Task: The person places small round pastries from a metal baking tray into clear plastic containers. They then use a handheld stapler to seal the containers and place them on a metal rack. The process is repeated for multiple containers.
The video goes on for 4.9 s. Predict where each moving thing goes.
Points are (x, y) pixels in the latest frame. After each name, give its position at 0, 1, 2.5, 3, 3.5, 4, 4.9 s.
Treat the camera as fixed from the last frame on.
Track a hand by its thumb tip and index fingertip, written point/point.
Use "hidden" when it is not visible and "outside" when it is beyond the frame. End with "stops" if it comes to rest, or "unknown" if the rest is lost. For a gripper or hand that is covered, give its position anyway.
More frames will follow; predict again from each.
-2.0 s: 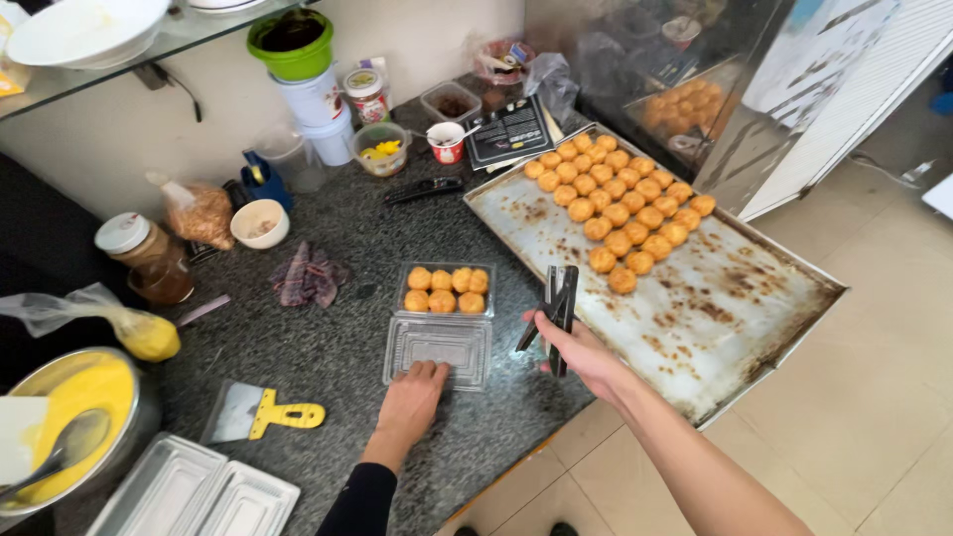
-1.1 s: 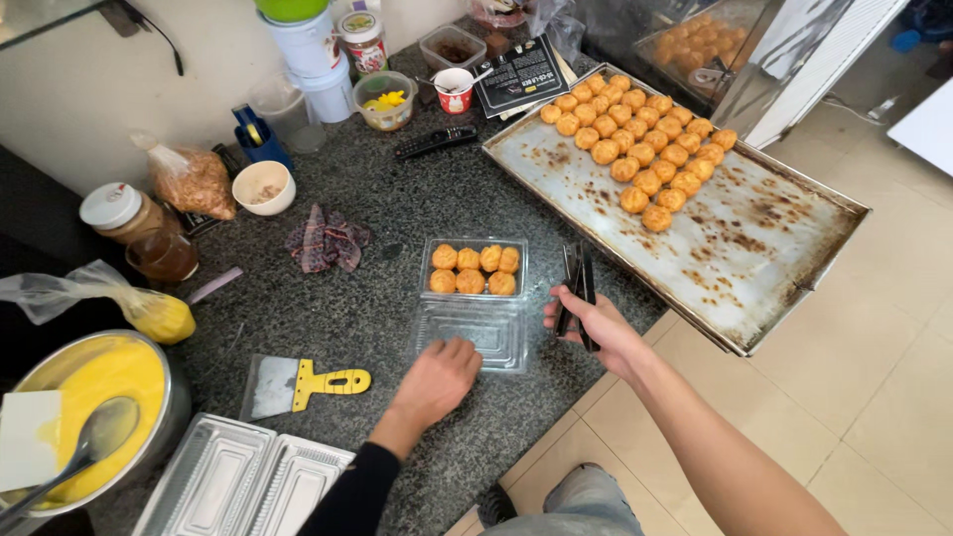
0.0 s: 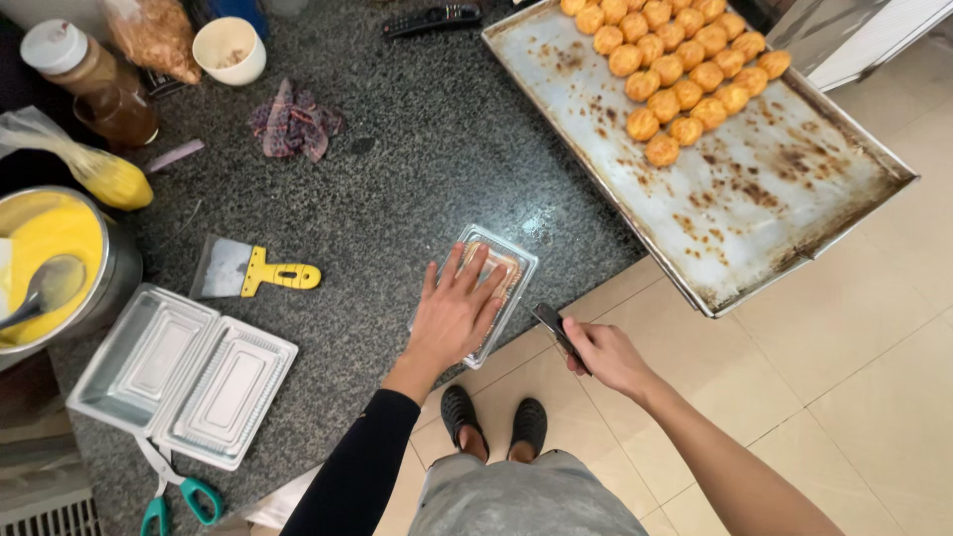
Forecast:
clear plastic container of pastries: (479, 295) (484, 296) (481, 275) (481, 271) (482, 271) (466, 268) (452, 307)
black handheld stapler: (560, 333) (530, 332) (562, 339) (538, 344) (533, 341) (583, 333) (575, 311)
left hand: (498, 302)/(502, 267) (502, 308)/(508, 273) (503, 330)/(505, 343) (506, 330)/(510, 341) (505, 334)/(509, 340) (478, 330)/(482, 340) (496, 254)/(494, 251)
right hand: (569, 320)/(575, 363) (535, 329)/(556, 358) (571, 329)/(568, 365) (548, 337)/(561, 373) (540, 337)/(559, 371) (565, 330)/(563, 349) (580, 297)/(570, 331)

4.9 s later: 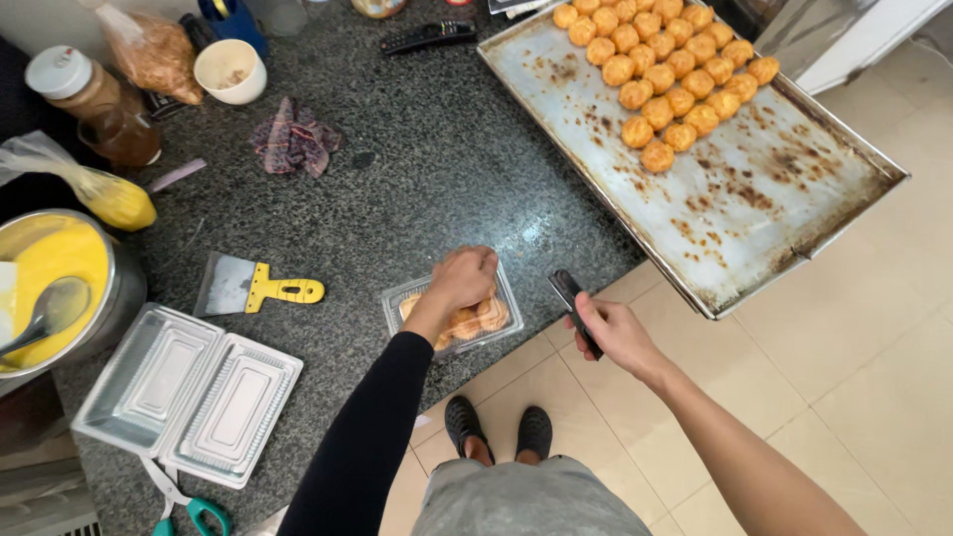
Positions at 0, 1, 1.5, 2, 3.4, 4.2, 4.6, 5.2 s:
clear plastic container of pastries: (453, 310) (444, 330) (439, 332) (424, 333) outside hidden hidden hidden
black handheld stapler: (575, 310) (533, 338) (526, 344) (526, 278) hidden hidden hidden hidden
left hand: (495, 256)/(493, 253) (517, 315)/(512, 316) (511, 316)/(509, 319) (430, 312)/(403, 305) outside unknown
right hand: (580, 295)/(571, 329) (540, 330)/(561, 358) (535, 338)/(552, 364) (521, 289)/(540, 279) outside unknown

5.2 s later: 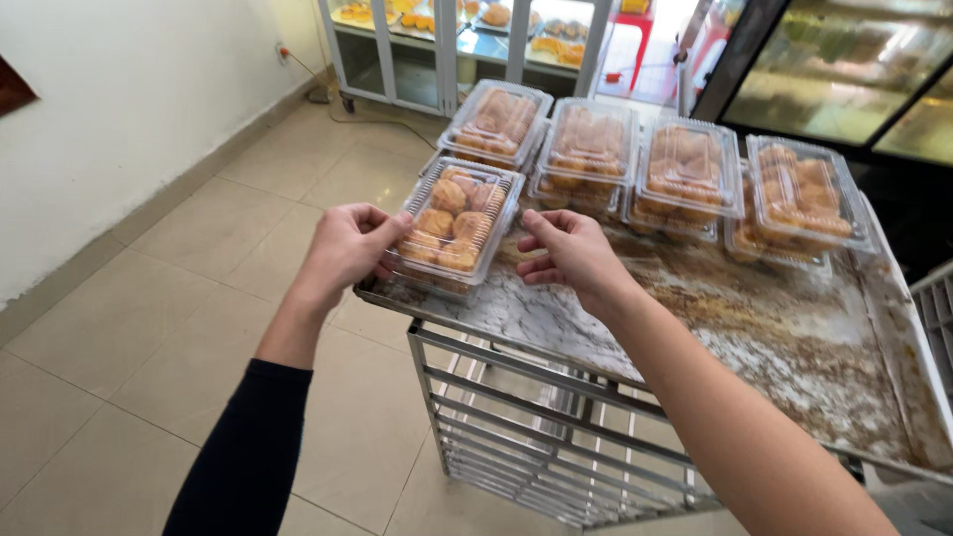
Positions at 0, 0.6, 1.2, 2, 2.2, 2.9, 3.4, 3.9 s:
clear plastic container of pastries: (454, 220) (500, 409) hidden hidden hidden hidden hidden hidden
left hand: (407, 215)/(402, 234) (761, 449)/(737, 385) outside outside outside outside unknown
right hand: (529, 210)/(525, 226) (759, 411)/(698, 424) unknown

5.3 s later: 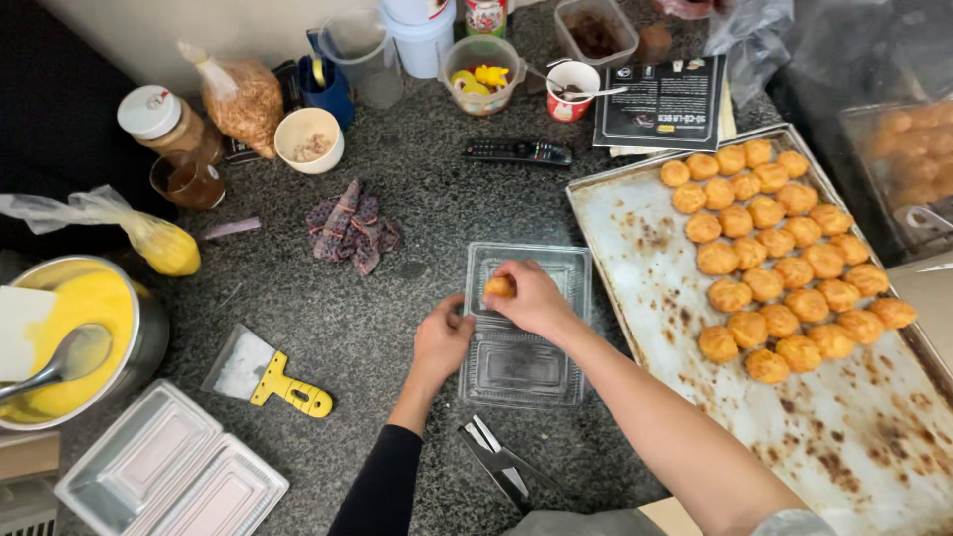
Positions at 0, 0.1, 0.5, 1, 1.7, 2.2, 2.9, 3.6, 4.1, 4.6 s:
small round pastry: (748, 329) (748, 329) (748, 329) (764, 334) (592, 281) (524, 299) (538, 300) stops
small round pastry: (718, 344) (718, 344) (718, 344) (718, 344) (718, 344) (718, 344) (716, 347) (563, 310) stops
left hand: (471, 320)/(462, 302) (470, 320)/(463, 301) (458, 315)/(445, 290) (646, 317)/(647, 294) (505, 301)/(506, 281) (497, 306)/(500, 281) (549, 306)/(551, 284) (540, 306)/(533, 281) (550, 314)/(542, 293) (549, 304)/(544, 284)
right hand: (487, 301)/(499, 276) (478, 304)/(491, 279) (529, 295)/(535, 269) (764, 344)/(778, 316) (592, 294)/(600, 261) (521, 314)/(521, 280) (707, 353)/(723, 329) (559, 318)/(567, 297) (634, 296)/(641, 276) (717, 321)/(745, 300)

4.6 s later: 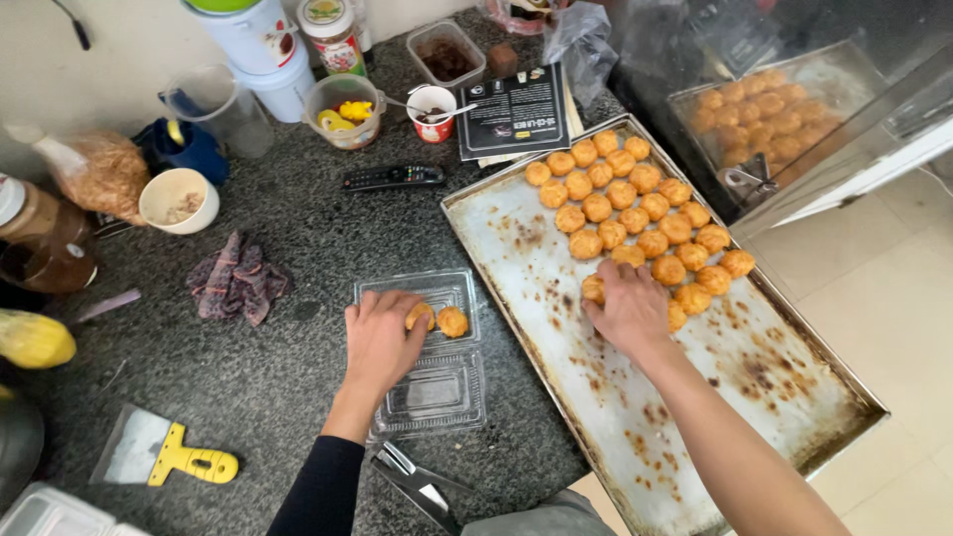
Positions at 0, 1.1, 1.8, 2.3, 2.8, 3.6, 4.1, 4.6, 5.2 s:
small round pastry: (596, 287) (385, 298) (387, 306) stops
small round pastry: (642, 292) (642, 292) (642, 292) (650, 295) (605, 276) (417, 299) stops
small round pastry: (641, 338) (641, 338) (641, 338) (641, 338) (641, 338) (641, 338) (645, 333) (613, 299) (584, 266)
small round pastry: (538, 174) (538, 174) (538, 174) (538, 174) (538, 174) (538, 174) (538, 174) (538, 174) (533, 199)
left hand: (425, 319)/(420, 300) (391, 360)/(390, 337) (408, 331)/(407, 318) (601, 327)/(605, 317) (457, 311)/(459, 300) (412, 356)/(408, 329) (483, 319)/(486, 298) (521, 233)/(528, 210) (531, 203)/(544, 181)
right hand: (586, 303)/(606, 279) (362, 307)/(393, 287) (504, 287)/(509, 273) (651, 302)/(661, 280) (595, 284)/(612, 258) (393, 304)/(421, 292) (623, 324)/(628, 296) (614, 292)/(615, 278) (593, 259)/(592, 237)

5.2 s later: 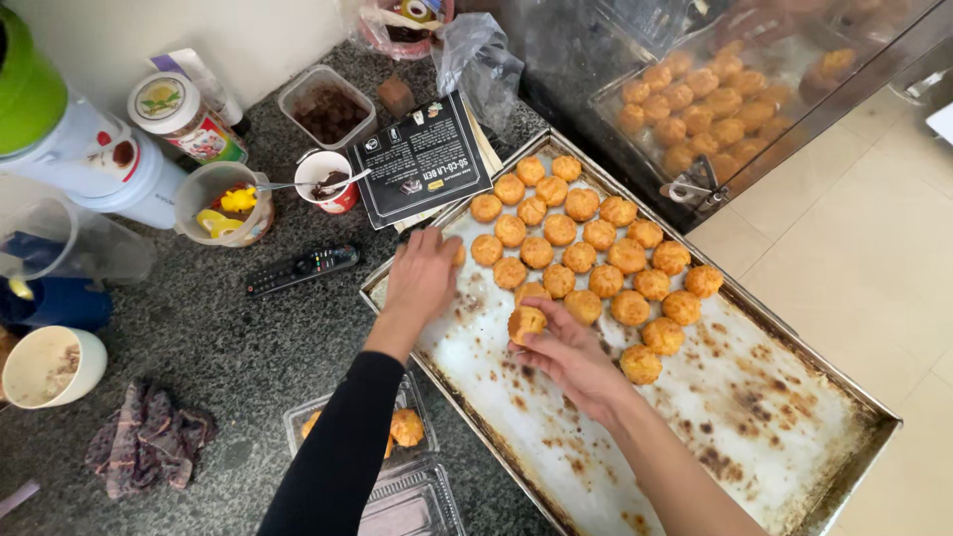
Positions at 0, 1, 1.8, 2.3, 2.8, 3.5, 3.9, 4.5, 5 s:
clear plastic clamshell container: (372, 465) (372, 465) (372, 465) (362, 497) (364, 518) outside outside outside outside
small round pastry: (527, 323) (394, 383) (388, 397) (400, 396) stops
small round pastry: (456, 255) (364, 402) (379, 402) stops
left hand: (449, 271)/(457, 243) (336, 453)/(314, 401) (311, 473)/(310, 441) outside outside outside outside outside outside
right hand: (528, 338)/(523, 304) (378, 434)/(367, 385) (376, 429)/(372, 409) (411, 433)/(413, 434) (477, 529)/(471, 527) outside outside outside outside

